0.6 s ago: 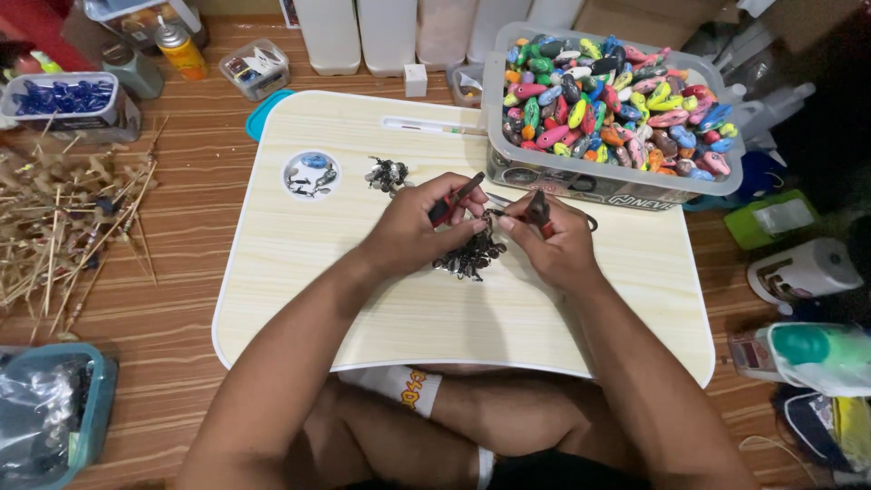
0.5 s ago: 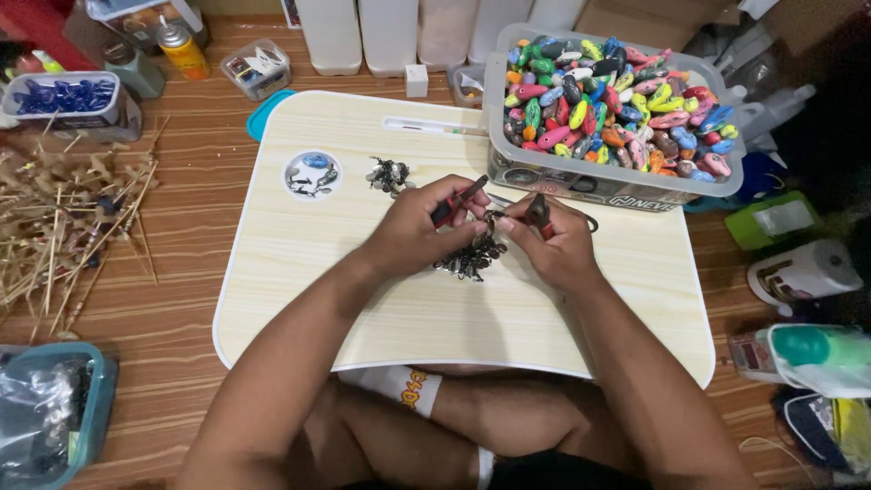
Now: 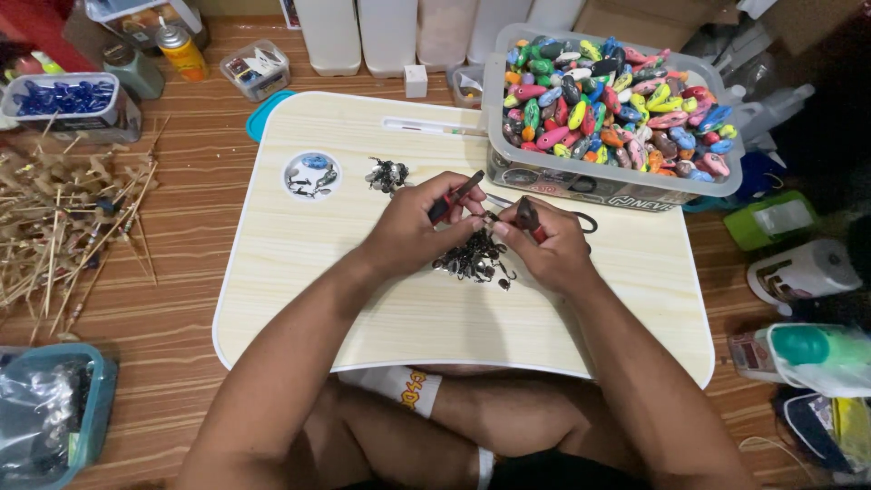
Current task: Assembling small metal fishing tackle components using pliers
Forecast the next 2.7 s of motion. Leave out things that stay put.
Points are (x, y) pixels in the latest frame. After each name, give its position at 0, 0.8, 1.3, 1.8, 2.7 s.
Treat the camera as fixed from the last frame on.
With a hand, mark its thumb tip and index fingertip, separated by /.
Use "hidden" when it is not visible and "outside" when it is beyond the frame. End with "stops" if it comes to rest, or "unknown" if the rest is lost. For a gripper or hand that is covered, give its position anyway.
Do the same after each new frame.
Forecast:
red and black stubby pliers: (528, 219) (546, 204) (538, 222) (543, 230) (542, 220)
small metal hook with swivel: (490, 219) (490, 203) (495, 205) stops
left hand: (476, 226)/(479, 199) (479, 221)/(480, 200) (481, 216)/(481, 204) (473, 215)/(481, 225) (469, 222)/(463, 232)
right hand: (499, 233)/(500, 226) (500, 219)/(501, 209) (498, 214)/(504, 211) (507, 215)/(514, 221) (505, 215)/(510, 222)

